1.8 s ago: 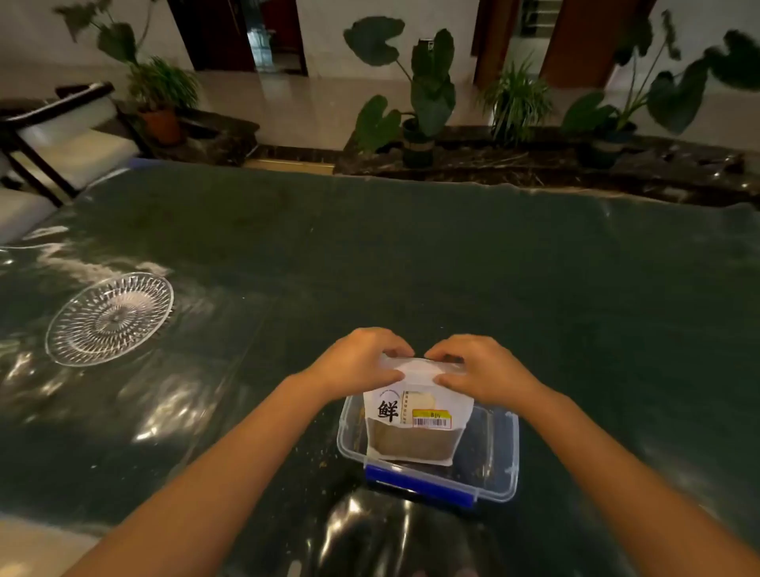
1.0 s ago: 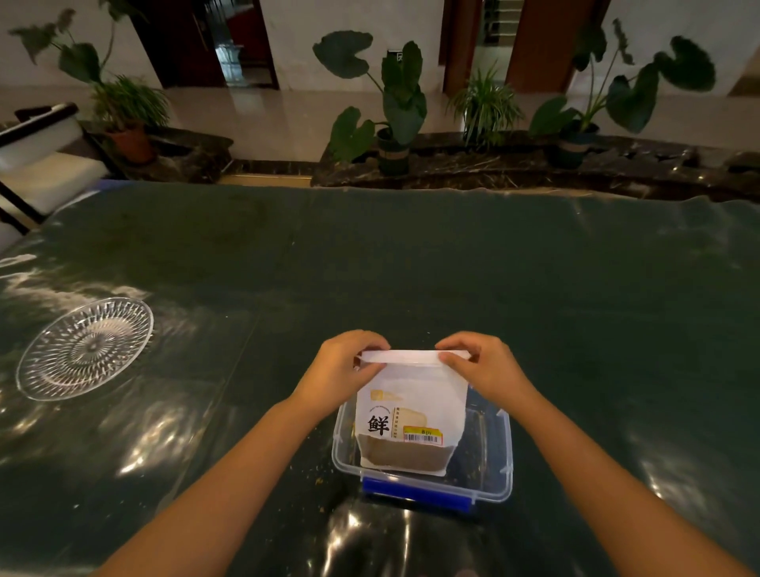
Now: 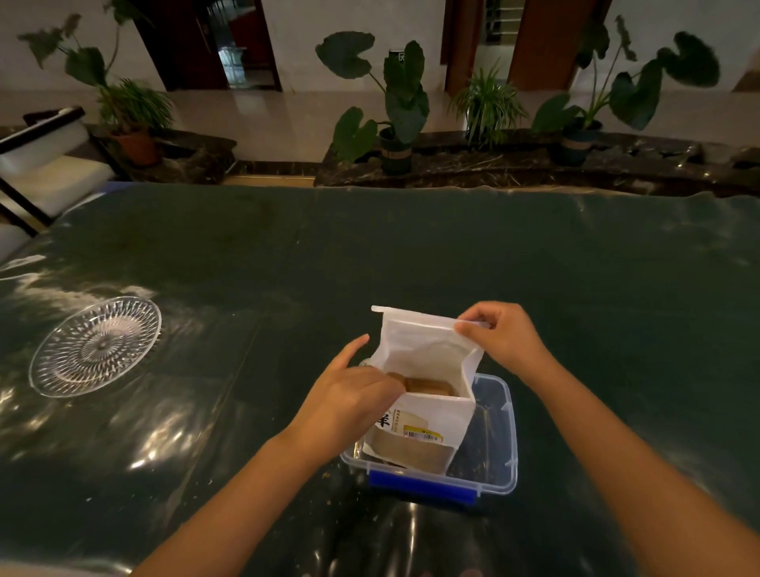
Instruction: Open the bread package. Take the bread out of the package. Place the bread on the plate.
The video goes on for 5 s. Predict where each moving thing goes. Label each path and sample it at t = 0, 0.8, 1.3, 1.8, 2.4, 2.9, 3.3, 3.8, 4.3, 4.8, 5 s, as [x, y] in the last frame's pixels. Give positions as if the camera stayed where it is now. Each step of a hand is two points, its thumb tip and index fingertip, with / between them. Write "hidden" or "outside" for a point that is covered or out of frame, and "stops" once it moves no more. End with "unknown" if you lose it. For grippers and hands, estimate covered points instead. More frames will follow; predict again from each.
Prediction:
white paper bread bag: [423, 399] [421, 412] [417, 418] [419, 423] [421, 423] [428, 425] [427, 417] [423, 396] stops
notched bread slice: [425, 389] [425, 389] [425, 389] [425, 389] [396, 402] [411, 399] [429, 374] [448, 345] [338, 306] outside outside
notched bread slice: hidden hidden hidden hidden hidden hidden [430, 347] [438, 302] [330, 248] hidden hidden
left hand: [398, 400]/[403, 392] [417, 334]/[390, 349] [364, 360]/[367, 369] [376, 366]/[375, 382] [375, 373]/[379, 379] [384, 372]/[389, 375] [379, 364]/[382, 367] [410, 351]/[415, 304] [307, 308]/[303, 282] [12, 396]/[28, 367] outside
right hand: [454, 324]/[453, 324] [440, 394]/[427, 359] [443, 424]/[429, 359] [390, 400]/[385, 388] [411, 386]/[416, 375] [419, 393]/[431, 386] [458, 355]/[450, 352] [468, 310]/[452, 300] [379, 302]/[374, 244] [112, 384]/[105, 351] [56, 394]/[54, 365]

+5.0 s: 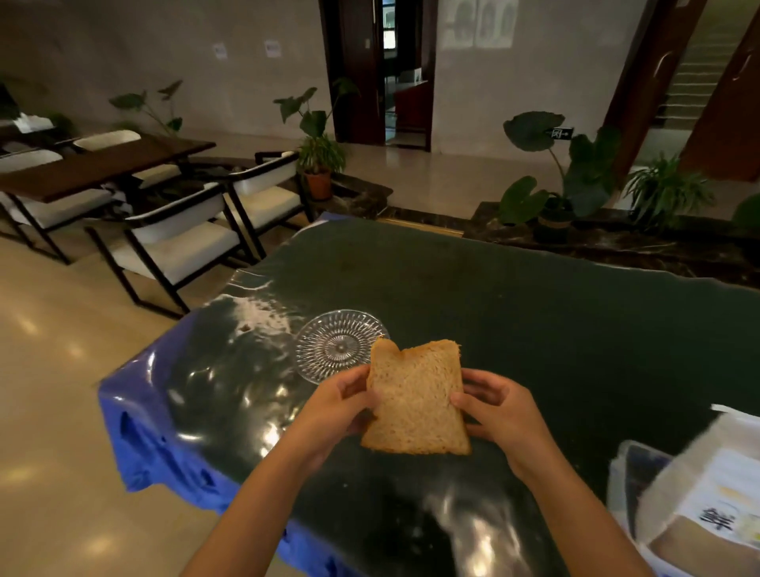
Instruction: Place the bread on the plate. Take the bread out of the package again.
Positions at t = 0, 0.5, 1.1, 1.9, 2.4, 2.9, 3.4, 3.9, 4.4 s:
white paper bread bag: [710, 500] [710, 500] [710, 500] [710, 500] [710, 500] [710, 500] [710, 500] [747, 511] [745, 511]
notched bread slice: [414, 399] [362, 337] [344, 326] [348, 332] stops
left hand: [378, 395]/[393, 375] [337, 333]/[341, 318] [327, 321]/[335, 314] [331, 327]/[337, 319] [364, 310]/[369, 301] [516, 437]/[518, 417] [735, 455]/[710, 429] outside/[723, 440] [712, 441]/[728, 455]
right hand: [449, 397]/[456, 372] [384, 338]/[389, 327] [361, 328]/[368, 324] [364, 333]/[369, 332] [395, 314]/[403, 308] [592, 478]/[606, 455] outside outside outside

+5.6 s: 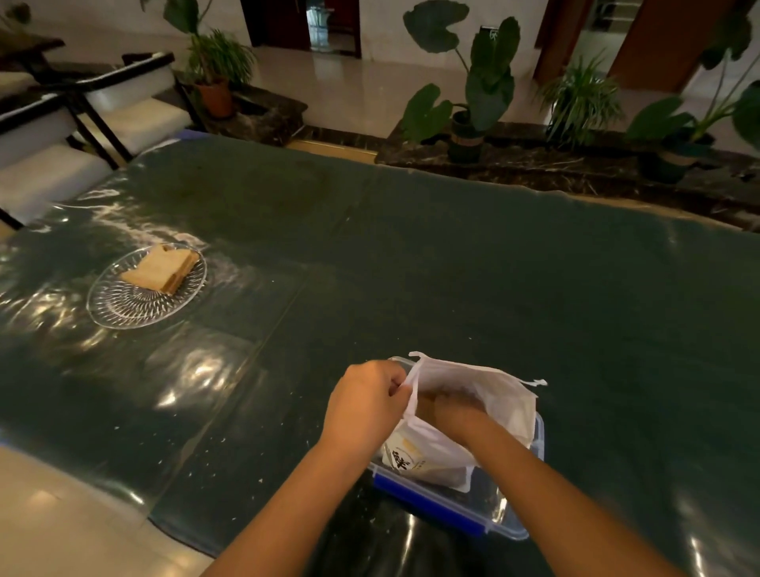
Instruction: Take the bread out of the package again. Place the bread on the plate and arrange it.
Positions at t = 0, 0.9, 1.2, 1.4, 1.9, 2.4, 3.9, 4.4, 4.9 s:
white paper bread bag: [451, 434] [457, 432] [450, 415] [450, 415] [450, 415] [450, 415] hidden hidden hidden
square bread slice: hidden [454, 399] [493, 362] [496, 331] [427, 312] [150, 341] [135, 278] [138, 276] [129, 272]
square bread slice: hidden [445, 371] [482, 315] [480, 277] [408, 253] [119, 279] hidden hidden hidden
left hand: [409, 385]/[412, 391] [414, 372]/[416, 384] [439, 354]/[419, 282] [470, 333]/[483, 276] [395, 297]/[396, 275] [123, 336]/[118, 320] [119, 266]/[128, 259] stops
right hand: [436, 411]/[444, 398] [481, 378]/[471, 380] [519, 338]/[502, 334] [517, 303]/[503, 299] [458, 299]/[457, 245] [195, 332]/[188, 308] [153, 277]/[155, 271] [154, 274]/[165, 270] [141, 268]/[147, 260]

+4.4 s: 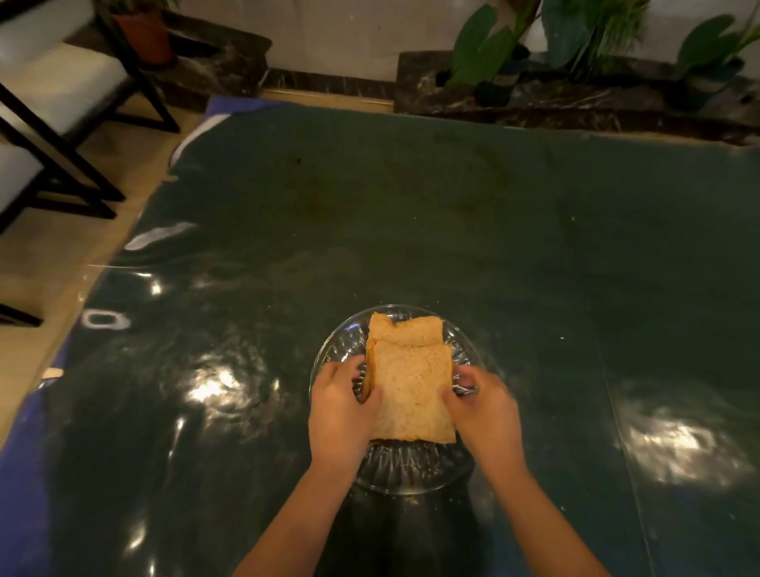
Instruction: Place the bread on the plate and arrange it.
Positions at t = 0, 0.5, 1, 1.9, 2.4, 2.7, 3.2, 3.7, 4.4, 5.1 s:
notched bread slice: [406, 332] [406, 332] [406, 332] [406, 332] [406, 332] [406, 332] [416, 347] [413, 344] stops
notched bread slice: hidden hidden hidden hidden hidden hidden [410, 326] [411, 307] [417, 306] [417, 306]
square bread slice: [410, 393] [411, 394] [406, 435] [407, 437] [406, 438] [406, 438] [403, 440] [401, 437] [401, 431] [405, 439]
left hand: [378, 383]/[366, 354] [391, 389]/[385, 362] [372, 422]/[366, 393] [393, 395]/[381, 342] [389, 397]/[385, 344] [389, 399]/[387, 344] [390, 395]/[397, 333] [386, 389]/[390, 332] [373, 365]/[389, 366] [367, 358]/[378, 346]
right hand: [442, 385]/[447, 371] [431, 384]/[439, 368] [442, 425]/[449, 412] [447, 339]/[436, 332] [450, 326]/[436, 319] [436, 314]/[430, 316] [413, 325]/[414, 327] [412, 299]/[408, 301] [428, 383]/[431, 367] [419, 403]/[438, 371]

